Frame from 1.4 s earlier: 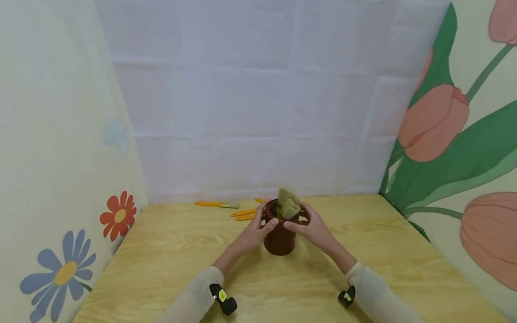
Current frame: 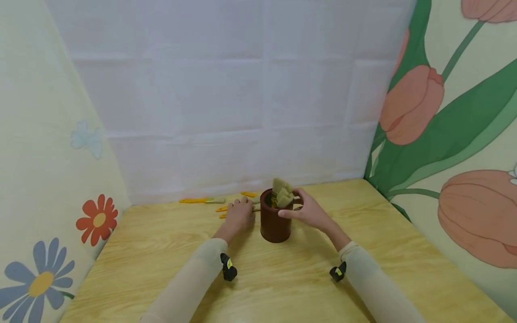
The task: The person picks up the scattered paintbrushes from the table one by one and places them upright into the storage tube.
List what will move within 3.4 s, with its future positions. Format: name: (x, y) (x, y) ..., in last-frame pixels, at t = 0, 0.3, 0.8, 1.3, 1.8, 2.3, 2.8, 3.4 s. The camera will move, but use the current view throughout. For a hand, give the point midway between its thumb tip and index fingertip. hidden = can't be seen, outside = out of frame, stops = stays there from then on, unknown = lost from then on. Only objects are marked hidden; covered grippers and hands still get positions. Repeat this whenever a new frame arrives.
orange-handled paintbrush: (240, 205) (240, 204) (242, 205) (242, 193) (255, 177) (266, 178) (270, 179) (273, 193)
left hand: (243, 212) (241, 214) (237, 210) (239, 190) (252, 172) (261, 173) (263, 171) (264, 189)

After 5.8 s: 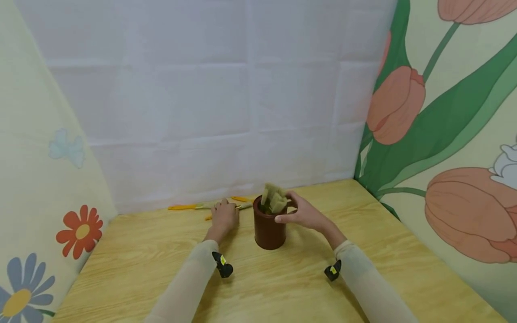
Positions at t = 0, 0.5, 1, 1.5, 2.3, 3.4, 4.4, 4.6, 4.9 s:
orange-handled paintbrush: (232, 210) (232, 211) (230, 201) (240, 186) (262, 179) (266, 196) (265, 199) hidden hidden
left hand: (228, 211) (227, 208) (225, 199) (235, 183) (253, 172) (254, 198) (255, 199) (253, 197) (239, 193)

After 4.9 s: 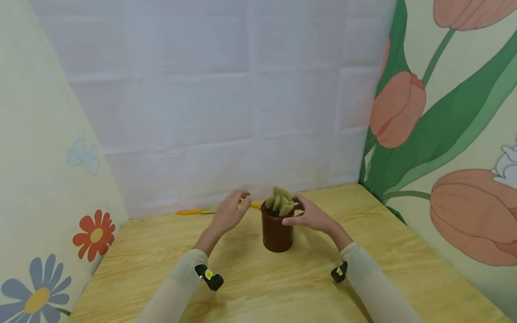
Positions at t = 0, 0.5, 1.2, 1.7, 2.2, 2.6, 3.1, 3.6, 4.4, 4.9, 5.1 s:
orange-handled paintbrush: (256, 205) (256, 205) (258, 204) (253, 207) (251, 205) (251, 206) (253, 194) (268, 193) (274, 199) stops
left hand: (244, 197) (241, 202) (257, 208) (251, 211) (250, 204) (247, 198) (247, 186) (259, 189) (265, 199) (264, 205) (265, 205)

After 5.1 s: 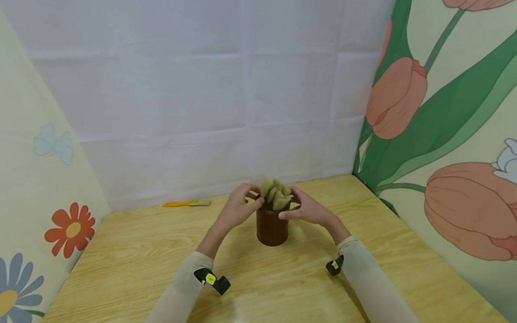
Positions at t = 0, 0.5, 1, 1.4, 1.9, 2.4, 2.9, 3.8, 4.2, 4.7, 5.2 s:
orange-handled paintbrush: (187, 204) (187, 204) (187, 204) (187, 204) (187, 204) (185, 205) (189, 210) (208, 189) (232, 187) (257, 193) (265, 199)
left hand: (255, 196) (255, 196) (254, 197) (238, 191) (201, 195) (188, 202) (188, 209) (208, 184) (229, 178) (251, 188) (257, 199)

